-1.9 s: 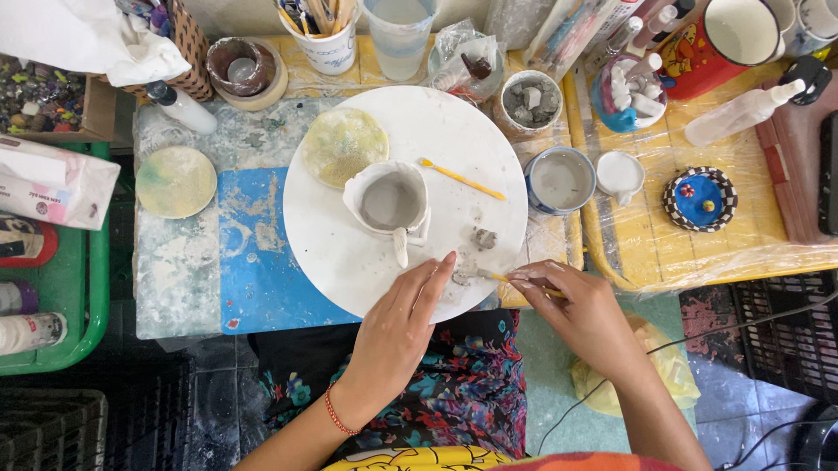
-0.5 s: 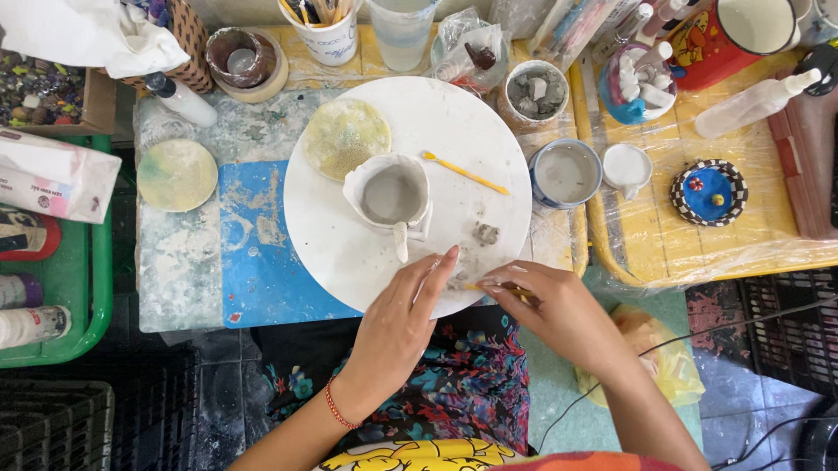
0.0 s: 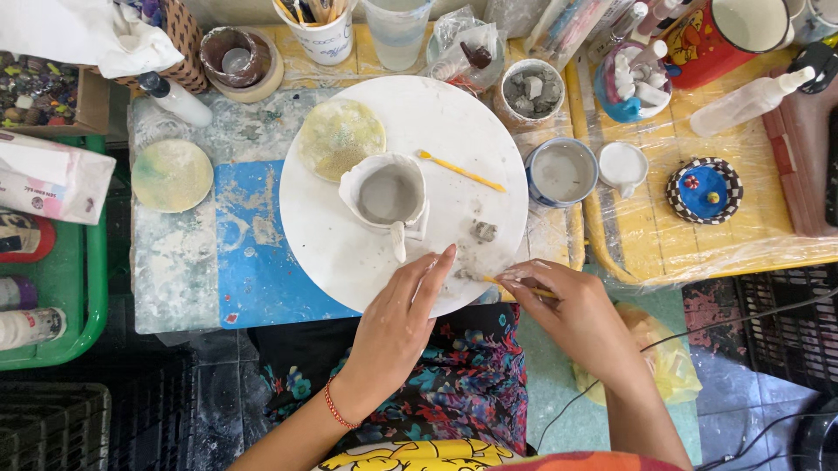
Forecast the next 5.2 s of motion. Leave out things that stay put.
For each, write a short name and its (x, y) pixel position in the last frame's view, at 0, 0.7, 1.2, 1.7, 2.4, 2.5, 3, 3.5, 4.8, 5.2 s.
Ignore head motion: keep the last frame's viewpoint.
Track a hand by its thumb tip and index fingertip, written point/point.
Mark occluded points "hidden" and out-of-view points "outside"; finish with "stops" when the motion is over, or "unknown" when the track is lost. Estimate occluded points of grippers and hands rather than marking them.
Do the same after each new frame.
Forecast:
yellow sculpting tool: (517, 285) (506, 284) (500, 288) (493, 287) (486, 292) (485, 292) (497, 294) (491, 289) (502, 291) (486, 302)
right hand: (514, 291)/(506, 276) (513, 296)/(509, 279) (499, 297)/(500, 285) (492, 295)/(493, 284) (489, 303)/(486, 288) (488, 303)/(485, 286) (493, 300)/(491, 289) (489, 298)/(486, 285) (504, 306)/(501, 287) (487, 313)/(484, 297)

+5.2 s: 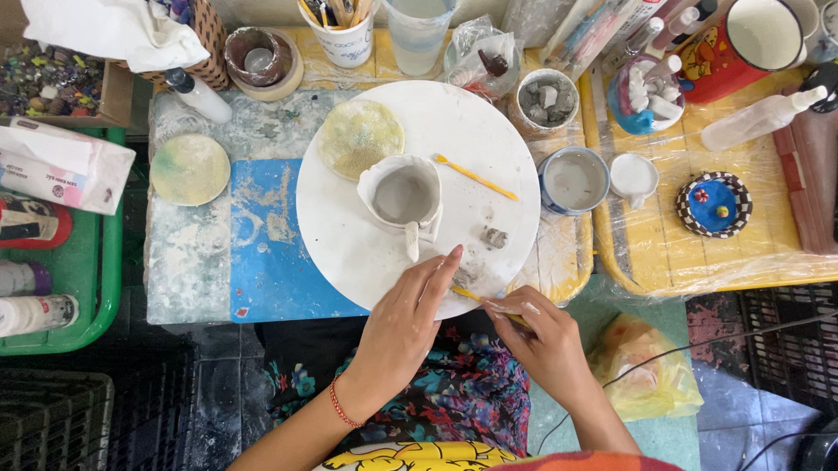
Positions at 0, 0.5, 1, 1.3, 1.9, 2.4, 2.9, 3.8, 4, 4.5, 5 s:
yellow sculpting tool: (492, 306) (502, 293) (507, 307) (507, 293) (505, 294) (479, 304) (508, 328) (517, 348) (517, 350) (520, 351) (523, 338)
small sculpted clay piece: (463, 277) (467, 276) (465, 282) (468, 273) (473, 265) (458, 280) (468, 296) (489, 331) (490, 334) (491, 330) (498, 316)
left hand: (435, 318)/(455, 247) (436, 312)/(459, 246) (433, 317)/(455, 247) (432, 312)/(458, 248) (438, 319)/(459, 248) (439, 319)/(458, 248) (470, 354)/(463, 284) (429, 370)/(484, 341) (429, 370)/(483, 339) (432, 362)/(484, 337) (443, 352)/(498, 325)
right hand: (493, 317)/(491, 300) (497, 297)/(495, 285) (502, 307)/(502, 301) (504, 295)/(503, 286) (501, 298)/(503, 288) (475, 306)/(478, 296) (500, 325)/(512, 323) (517, 351)/(527, 348) (517, 353)/(527, 351) (523, 356)/(534, 354) (522, 339)/(536, 338)

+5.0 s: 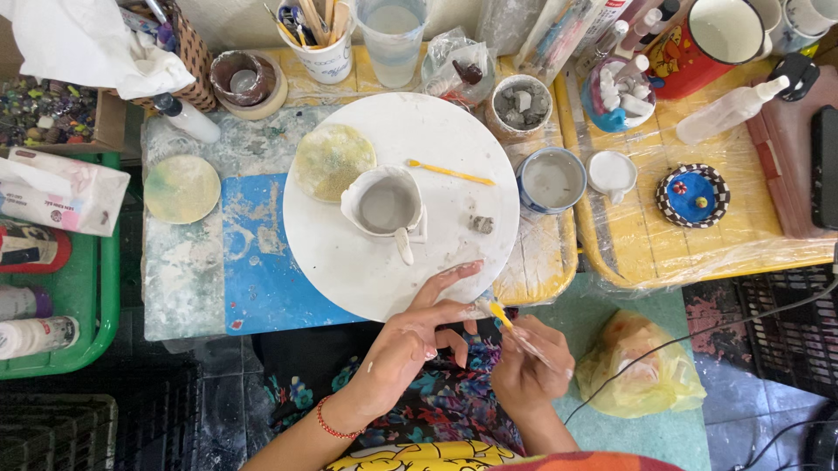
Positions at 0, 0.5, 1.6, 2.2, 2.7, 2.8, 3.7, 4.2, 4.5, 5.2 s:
yellow sculpting tool: (513, 331) (507, 325) (510, 332) (515, 331) (511, 328) (517, 317) (519, 312) (516, 328) (515, 333) (509, 340)
left hand: (429, 345)/(483, 317) (427, 337)/(478, 311) (423, 338)/(471, 313) (431, 344)/(481, 317) (416, 344)/(465, 313) (415, 342)/(465, 312) (468, 327)/(478, 308) (465, 324)/(473, 307) stops
right hand: (513, 333)/(525, 330) (501, 322)/(510, 322) (507, 326)/(515, 329) (509, 325)/(502, 317) (504, 327)/(506, 318) (515, 316)/(517, 310) (532, 325)/(535, 311) (522, 330)/(534, 328) (517, 337)/(529, 334) (504, 338)/(521, 343)

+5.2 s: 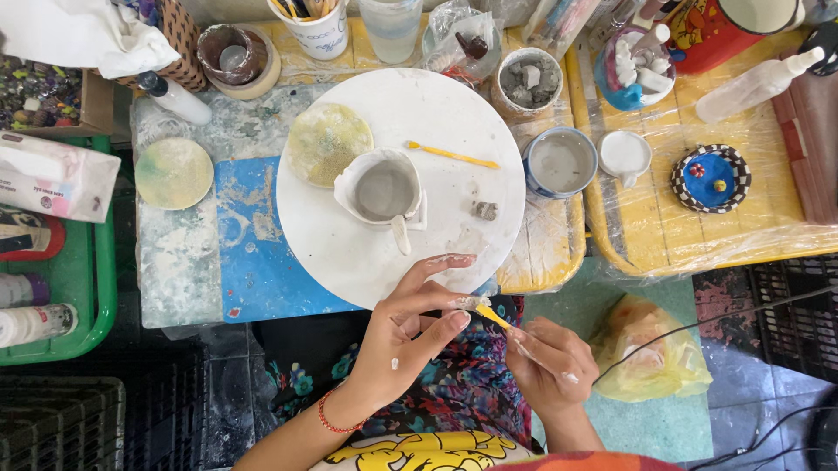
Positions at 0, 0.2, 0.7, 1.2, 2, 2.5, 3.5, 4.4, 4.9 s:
small sculpted clay piece: (473, 304) (474, 303) (476, 305) (483, 324) (489, 303) (486, 307) (483, 308) (479, 311) (467, 299)
left hand: (463, 317)/(473, 305) (464, 323)/(476, 304) (455, 319)/(472, 305) (456, 319)/(481, 314) (433, 288)/(487, 293) (429, 289)/(481, 299) (412, 284)/(475, 317) (409, 286)/(479, 313) (393, 283)/(462, 300)
right hand: (507, 330)/(525, 336) (504, 330)/(521, 334) (508, 337)/(522, 338) (527, 333)/(528, 322) (520, 329)/(538, 330) (513, 334)/(528, 329) (512, 322)/(525, 328) (518, 331)/(529, 328) (514, 320)/(526, 323)

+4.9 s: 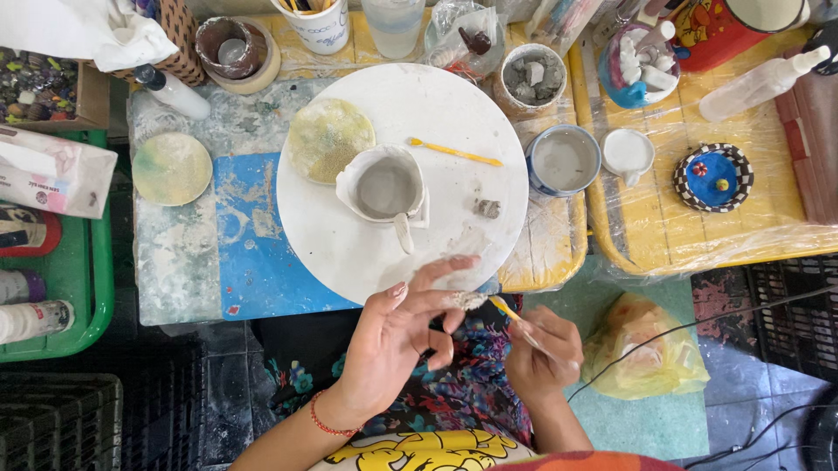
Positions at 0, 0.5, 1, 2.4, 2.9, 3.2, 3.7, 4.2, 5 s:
small sculpted clay piece: (470, 301) (473, 294) (463, 299) (472, 315) (480, 317) (476, 313) (477, 316) (479, 309) (468, 302)
left hand: (396, 284)/(465, 301) (404, 298)/(466, 288) (392, 283)/(467, 273) (399, 290)/(477, 312) (405, 290)/(486, 318) (398, 287)/(474, 312) (396, 308)/(472, 308) (401, 308)/(474, 305) (390, 298)/(468, 293)
right hand: (515, 321)/(527, 324) (509, 326)/(526, 328) (510, 318)/(525, 324) (510, 323)/(522, 328) (516, 337)/(530, 335) (508, 326)/(522, 322) (521, 330)/(530, 328) (520, 327)/(536, 328) (532, 325)/(546, 329)

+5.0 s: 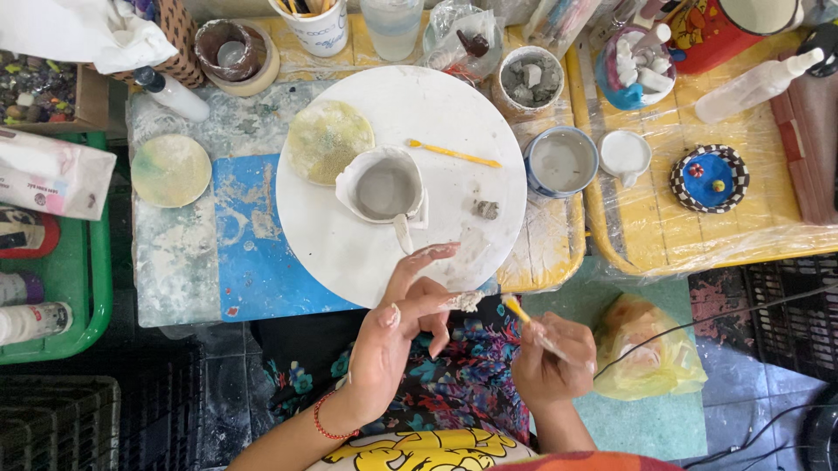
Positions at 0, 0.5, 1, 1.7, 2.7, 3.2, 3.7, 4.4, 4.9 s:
yellow sculpting tool: (530, 322) (511, 330) (526, 340) (510, 327) (506, 329) (513, 317) (501, 273) (498, 279) (604, 227)
handmade clay mug: (382, 187) (382, 187) (382, 187) (382, 187) (382, 187) (382, 187) (382, 187) (375, 183) (413, 219)
small sculpted clay piece: (466, 301) (478, 306) (469, 303) (477, 306) (474, 306) (442, 308) (255, 177) (293, 108) (342, 138)
left hand: (388, 298)/(466, 292) (395, 308)/(475, 308) (390, 313)/(465, 299) (395, 306)/(473, 312) (397, 294)/(478, 307) (385, 335)/(443, 300) (404, 253)/(255, 172) (404, 233)/(291, 109) (405, 254)/(348, 133)
right hand: (531, 323)/(545, 327) (509, 324)/(524, 329) (527, 338)/(539, 336) (507, 324)/(520, 326) (502, 327)/(517, 327) (511, 321)/(526, 322) (503, 279)/(512, 271) (498, 285)/(509, 275) (598, 231)/(608, 224)

